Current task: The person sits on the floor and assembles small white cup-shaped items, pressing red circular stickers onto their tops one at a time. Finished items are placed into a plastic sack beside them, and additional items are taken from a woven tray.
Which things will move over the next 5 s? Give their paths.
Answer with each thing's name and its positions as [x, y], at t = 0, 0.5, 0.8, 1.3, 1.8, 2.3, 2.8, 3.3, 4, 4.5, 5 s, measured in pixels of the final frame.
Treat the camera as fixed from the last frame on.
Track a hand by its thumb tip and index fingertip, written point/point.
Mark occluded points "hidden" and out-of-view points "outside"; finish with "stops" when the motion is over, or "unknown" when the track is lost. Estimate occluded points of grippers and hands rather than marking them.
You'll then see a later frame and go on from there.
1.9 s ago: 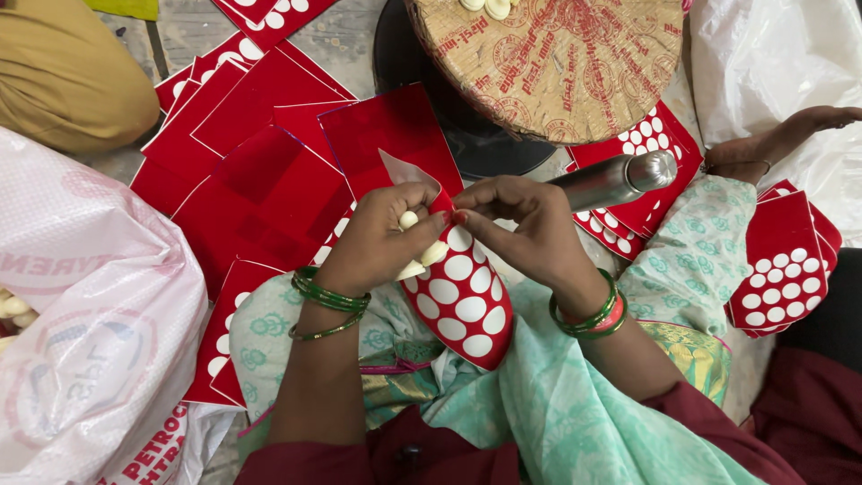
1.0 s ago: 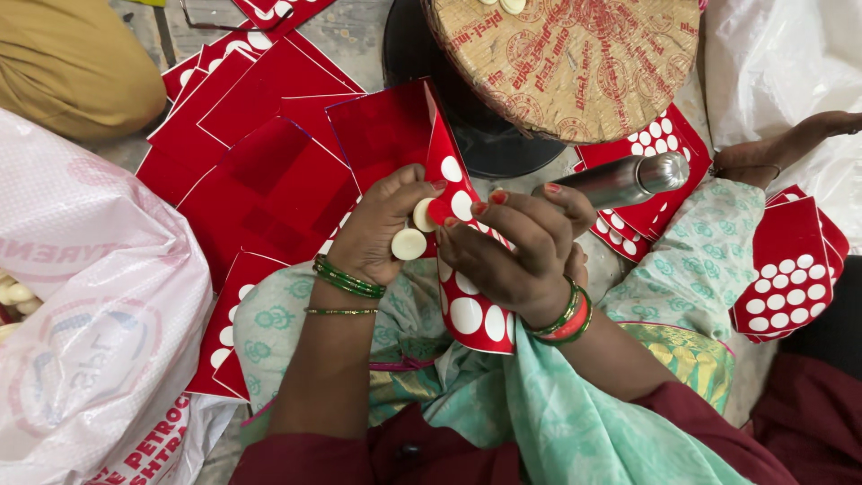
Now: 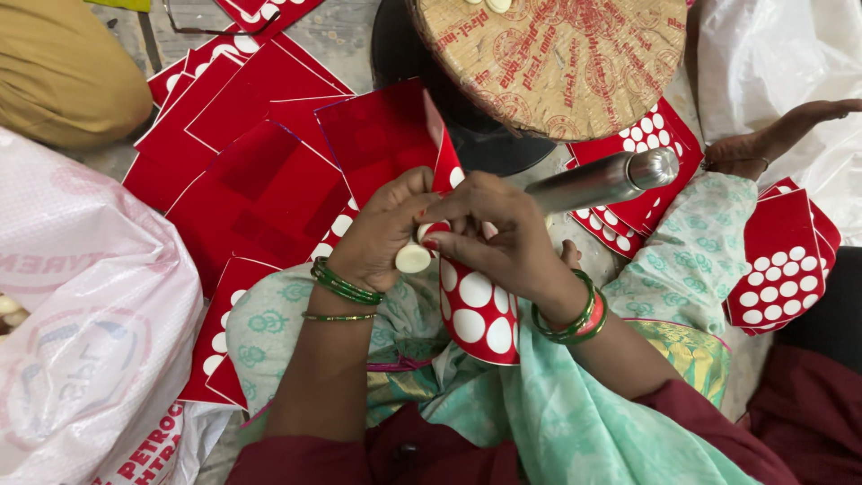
left hand: [441, 194]/[445, 195] [440, 199]/[449, 190] [441, 192]/[448, 189] [445, 197]/[445, 194] [439, 190]/[441, 187] [439, 186]/[446, 182] [438, 189]/[438, 189] [449, 201]/[456, 195] [443, 189]/[455, 182] [441, 185]/[456, 174] [438, 188]/[454, 175]
right hand: [435, 246]/[432, 217] [443, 243]/[446, 223] [442, 254]/[454, 233] [450, 250]/[447, 233] [440, 250]/[447, 234] [444, 251]/[446, 230] [438, 242]/[446, 211] [436, 246]/[448, 225] stops

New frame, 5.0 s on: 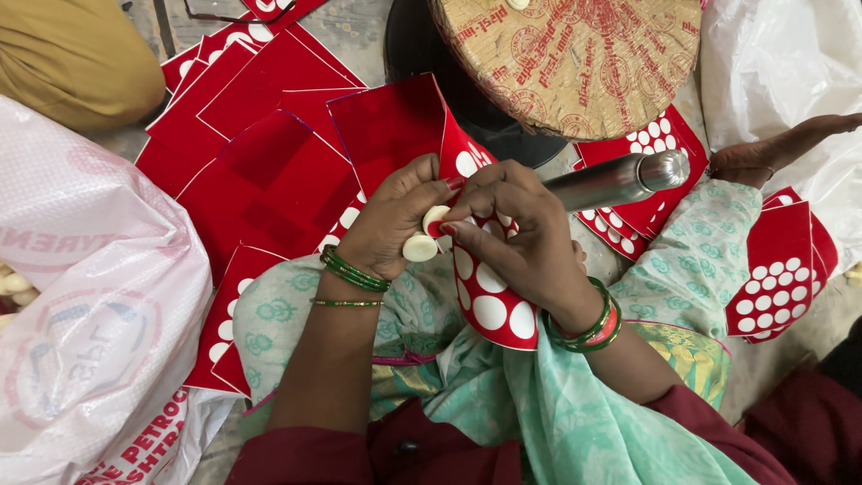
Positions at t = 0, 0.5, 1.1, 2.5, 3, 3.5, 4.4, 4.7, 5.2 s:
red sticker sheet with white circles: [480, 259] [476, 256] [464, 254] [456, 237] [465, 221] [485, 177] [490, 172] [482, 176] [454, 148]
pair of cream chess pieces: [427, 236] [424, 238] [414, 235] [412, 220] [387, 252] [402, 247] [407, 240] [412, 244] [417, 237]
round red sticker: [438, 229] [438, 226] [423, 221] [421, 206] [397, 252] [408, 247] [426, 239] [433, 244] hidden
left hand: [446, 184]/[463, 171] [445, 183]/[457, 178] [438, 184]/[433, 182] [428, 174]/[428, 172] [424, 208]/[436, 183] [441, 217]/[443, 196] [425, 204]/[431, 184] [440, 213]/[444, 192] [438, 199]/[432, 154]
right hand: [456, 232]/[458, 214] [447, 230]/[455, 202] [426, 219]/[430, 200] [434, 193]/[427, 186] [500, 187]/[495, 162] [544, 184]/[546, 170] [543, 182]/[547, 174] [532, 184]/[534, 172] [458, 230]/[481, 178]

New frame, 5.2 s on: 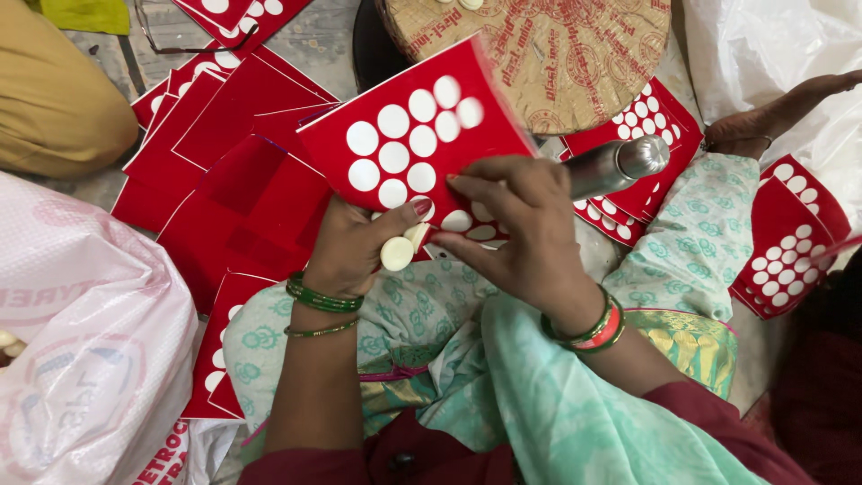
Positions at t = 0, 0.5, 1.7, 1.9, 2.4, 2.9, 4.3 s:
red sticker sheet with white circles: [431, 155] [414, 190] [430, 197] [433, 199] [428, 161] [428, 158] [425, 152]
pair of cream chess pieces: [404, 247] [419, 260] [422, 263] [424, 262] [412, 222] stops
round red sticker: hidden hidden [458, 220] [460, 218] [470, 212] [414, 223] [410, 228]
left hand: [421, 207]/[411, 162] [431, 220]/[426, 205] [442, 224]/[438, 215] [442, 225]/[440, 214] [415, 182]/[411, 179] stops
right hand: [443, 237]/[459, 183] [455, 253]/[451, 207] [470, 224]/[460, 215] [476, 221]/[468, 211] [479, 210]/[486, 204] [430, 235]/[433, 237] [423, 237]/[425, 243]

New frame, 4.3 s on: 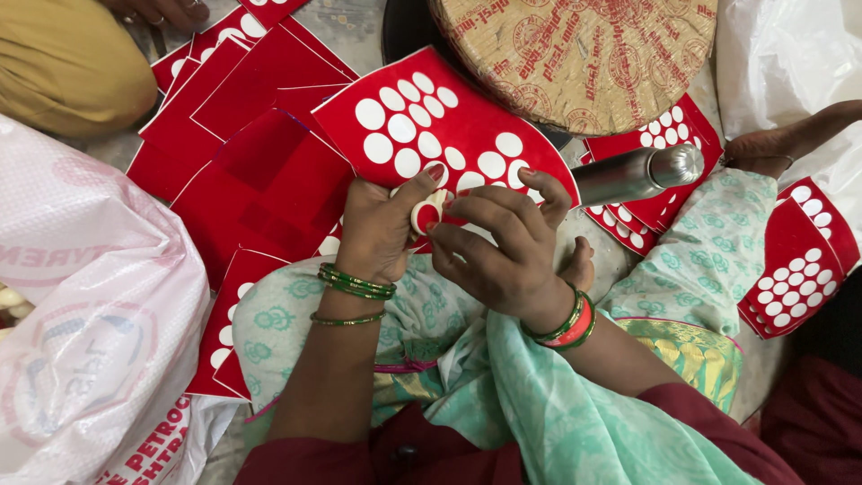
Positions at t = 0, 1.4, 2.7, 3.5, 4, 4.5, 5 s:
red sticker sheet with white circles: [447, 141] [453, 138] [442, 191] [513, 192] [517, 208] [498, 236] [522, 258]
pair of cream chess pieces: [430, 214] [435, 220] [390, 235] hidden hidden hidden hidden
round red sticker: [427, 218] [434, 226] [376, 240] hidden hidden hidden hidden
left hand: [436, 171]/[431, 163] [441, 175]/[439, 158] [413, 194]/[412, 194] outside [513, 266]/[479, 176] [481, 268]/[452, 180] [486, 267]/[479, 238]
right hand: [439, 228]/[442, 234] [452, 236]/[446, 202] [484, 212]/[496, 170] [566, 210]/[585, 173] [555, 217]/[586, 170] [525, 244]/[532, 203] [547, 237]/[578, 177]

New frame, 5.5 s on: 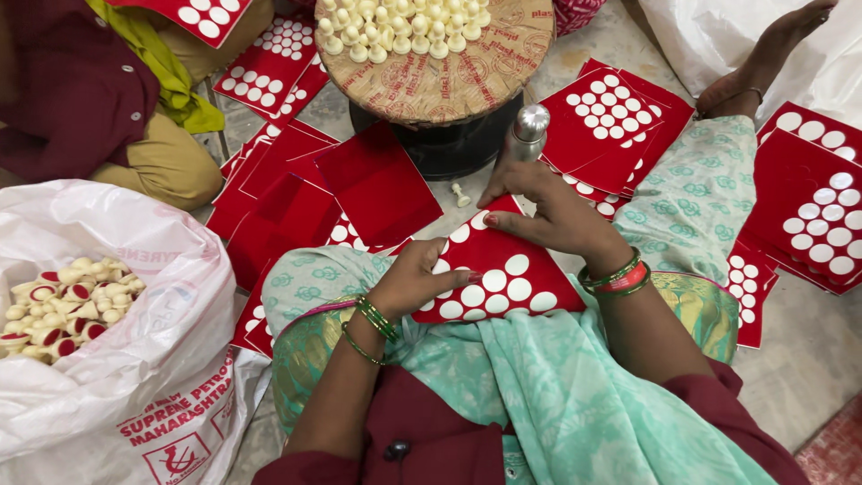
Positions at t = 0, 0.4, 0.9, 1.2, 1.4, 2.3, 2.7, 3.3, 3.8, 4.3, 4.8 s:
red sticker sheet with white circles: [496, 267] [507, 254] [490, 226] [483, 219] [481, 213] [490, 209] [487, 207] [478, 194] [478, 153] [479, 191] [468, 223]
pair of cream chess pieces: hidden hidden hidden hidden hidden [517, 47] [524, 49] [480, 137] [433, 189] [438, 194] [432, 196]
left hand: [475, 277]/[471, 265] [481, 253]/[475, 213] [477, 216]/[481, 202] [460, 222]/[461, 185] [450, 221]/[443, 179] [459, 228]/[477, 216] [459, 223]/[476, 211] [463, 209]/[472, 196] [456, 183]/[465, 163] [458, 194]/[467, 194] [450, 201]/[460, 182]
right hand: [489, 219]/[485, 202] [510, 193]/[513, 193] [518, 164]/[515, 165] [500, 156]/[499, 156] [498, 144]/[498, 146] [520, 55]/[513, 33] [529, 50]/[522, 38] [499, 147]/[502, 126] [457, 201]/[446, 196] [480, 172]/[475, 141] [479, 202]/[480, 170]

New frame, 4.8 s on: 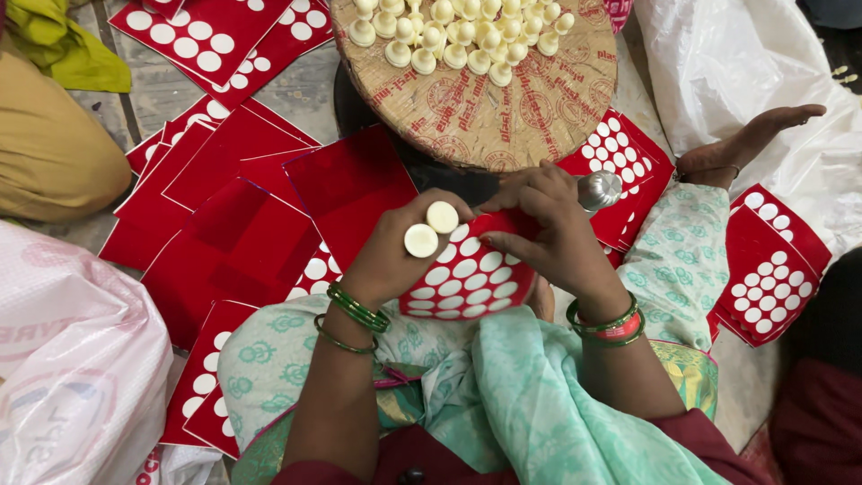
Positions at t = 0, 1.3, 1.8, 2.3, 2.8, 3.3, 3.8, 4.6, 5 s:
red sticker sheet with white circles: [471, 267] [463, 271] [463, 279] [461, 281] [466, 272] [460, 296] [457, 300] [467, 283] [464, 289]
pair of cream chess pieces: [431, 229] [449, 240] [445, 230] [451, 234] [440, 224] [451, 236] stops
round red sticker: hidden hidden hidden hidden hidden hidden hidden [493, 214] [473, 217]
right hand: [485, 243]/[492, 207] [482, 250]/[486, 231] [483, 247]/[491, 233] [489, 245]/[486, 231] [474, 244]/[487, 210] [471, 255]/[469, 220] [467, 247]/[460, 218] [506, 215]/[504, 208] [485, 232]/[496, 226]

